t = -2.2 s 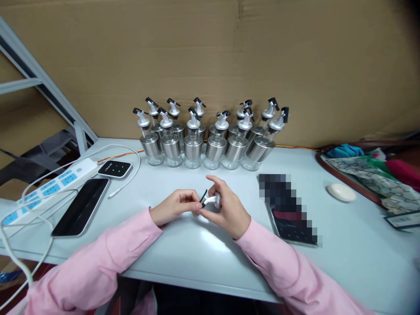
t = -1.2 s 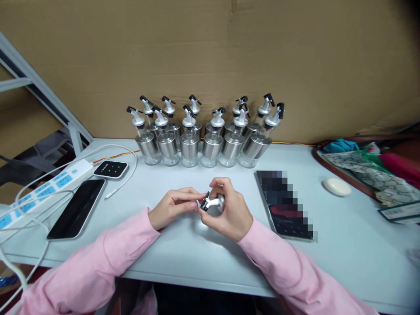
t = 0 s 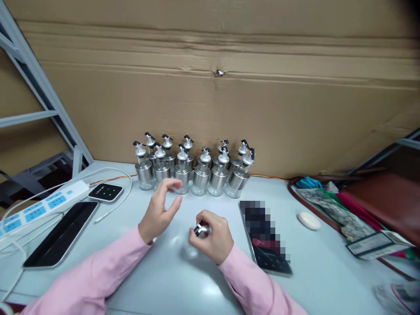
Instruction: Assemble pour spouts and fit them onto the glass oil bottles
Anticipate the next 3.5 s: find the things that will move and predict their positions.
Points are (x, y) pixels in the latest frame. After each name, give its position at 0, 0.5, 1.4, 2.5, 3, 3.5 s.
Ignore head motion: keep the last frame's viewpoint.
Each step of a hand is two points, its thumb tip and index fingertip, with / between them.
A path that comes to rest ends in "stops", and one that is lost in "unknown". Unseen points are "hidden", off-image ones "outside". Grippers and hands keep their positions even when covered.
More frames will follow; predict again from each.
silver pour spout with black lever: (203, 229) (214, 222) (233, 217) (218, 194) (203, 189) (199, 194)
glass oil bottle with steel sleeve: hidden hidden (199, 149) (191, 234) (193, 237) (193, 237)
left hand: (180, 194)/(182, 184) (200, 143)/(207, 145) (191, 97)/(195, 101) (191, 258)/(197, 238) (191, 263)/(194, 241) (190, 265)/(193, 242)
right hand: (195, 231)/(200, 230) (205, 222)/(211, 222) (219, 209)/(220, 210) (224, 191)/(227, 182) (207, 183)/(207, 177) (205, 190)/(204, 183)

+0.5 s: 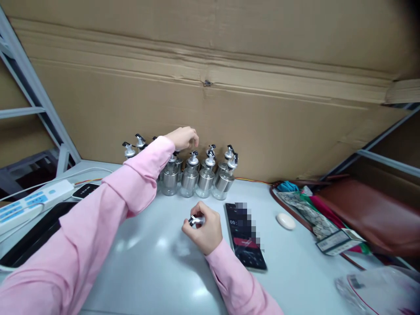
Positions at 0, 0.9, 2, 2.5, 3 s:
silver pour spout with black lever: (197, 220) (213, 215) (201, 194) (187, 189) (183, 193)
glass oil bottle with steel sleeve: hidden (184, 151) (176, 234) (178, 237) (177, 237)
left hand: (188, 146)/(196, 148) (175, 104)/(179, 108) (173, 254)/(180, 237) (172, 260)/(177, 239) (171, 261)/(176, 241)
right hand: (188, 221)/(194, 220) (201, 207)/(202, 209) (206, 191)/(209, 183) (190, 183)/(191, 178) (188, 190)/(188, 183)

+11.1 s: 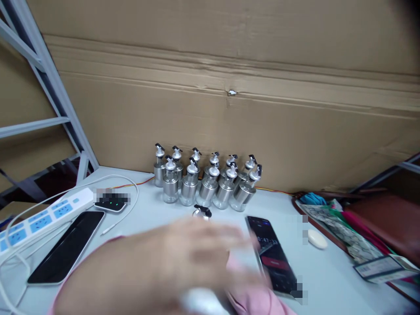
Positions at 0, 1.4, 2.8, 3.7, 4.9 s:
glass oil bottle with steel sleeve: hidden (218, 260) (162, 198) (155, 183) (155, 183)
silver pour spout: (199, 214) (215, 201) (157, 153) (138, 159) (194, 230)
black plastic spout lever: (203, 210) hidden (155, 143) (130, 156) (199, 222)
left hand: (222, 282)/(243, 228) (238, 224)/(225, 216) (177, 156)/(169, 160) (149, 150)/(146, 153) (199, 237)/(200, 218)
right hand: (182, 256)/(183, 226) (234, 268)/(202, 266) (209, 218)/(198, 217) (209, 219)/(198, 220) (191, 236)/(200, 231)

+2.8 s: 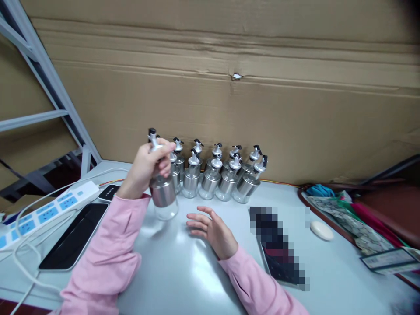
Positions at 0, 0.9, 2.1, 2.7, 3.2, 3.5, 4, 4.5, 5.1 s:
glass oil bottle with steel sleeve: (163, 191) (156, 176) stops
silver pour spout: (155, 144) (137, 151) (197, 221) (197, 233) (195, 235) (193, 231) (193, 229) (195, 236) (195, 243)
black plastic spout lever: (152, 133) (129, 149) (201, 215) (200, 220) (203, 214) stops
left hand: (177, 147)/(169, 151) (149, 142)/(146, 146) (201, 228)/(202, 210) (199, 240)/(197, 240) (209, 248)/(189, 242) (202, 244)/(185, 241) (198, 242)/(185, 238) (198, 253)/(187, 245) (200, 244)/(192, 246)
right hand: (211, 210)/(200, 209) (211, 211)/(200, 212) (193, 228)/(202, 222) (198, 223)/(198, 216) (212, 212)/(211, 222) (209, 223)/(200, 221) (200, 230)/(198, 222) (202, 223)/(195, 226) (204, 223)/(202, 234)

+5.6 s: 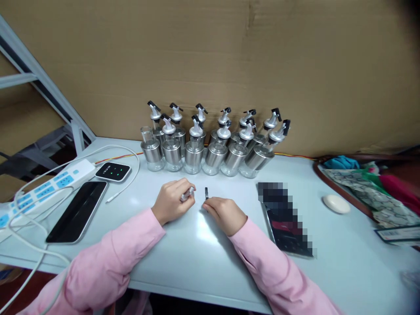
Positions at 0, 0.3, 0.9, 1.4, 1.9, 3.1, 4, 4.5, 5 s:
silver pour spout: (188, 194) (188, 192) (189, 194) (196, 194) (201, 195) (202, 195) (201, 197) (205, 200) (198, 201)
left hand: (191, 192)/(195, 192) (193, 191)/(195, 193) (190, 194)/(194, 194) (199, 197)/(204, 187) (200, 198)/(208, 189) (200, 199)/(203, 189) (205, 205)/(207, 189) (209, 214)/(210, 193) (209, 217)/(205, 194)
right hand: (204, 205)/(203, 211) (205, 206)/(201, 212) (206, 200)/(203, 194) (214, 196)/(205, 193) (205, 197)/(203, 191) (211, 197)/(208, 191) (207, 200)/(204, 192) (200, 203)/(207, 199) (205, 200)/(203, 199)

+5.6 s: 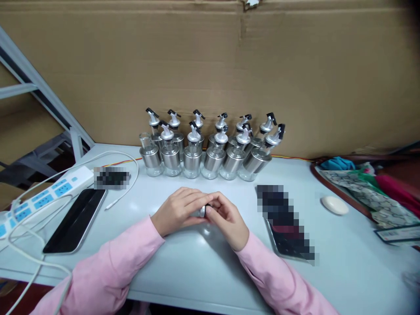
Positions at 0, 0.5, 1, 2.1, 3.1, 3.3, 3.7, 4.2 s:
left hand: (209, 222)/(214, 200) (208, 219)/(205, 200) (210, 224)/(208, 202) (204, 218)/(198, 203) (210, 231)/(200, 210) (210, 232)/(200, 212) (209, 225)/(201, 210) (209, 227)/(200, 216)
right hand: (204, 207)/(205, 204) (197, 214)/(202, 207) (200, 213)/(202, 206) (204, 203)/(208, 206) (202, 204)/(209, 223) (201, 205)/(210, 224) (200, 207)/(209, 223) (200, 212)/(211, 228)

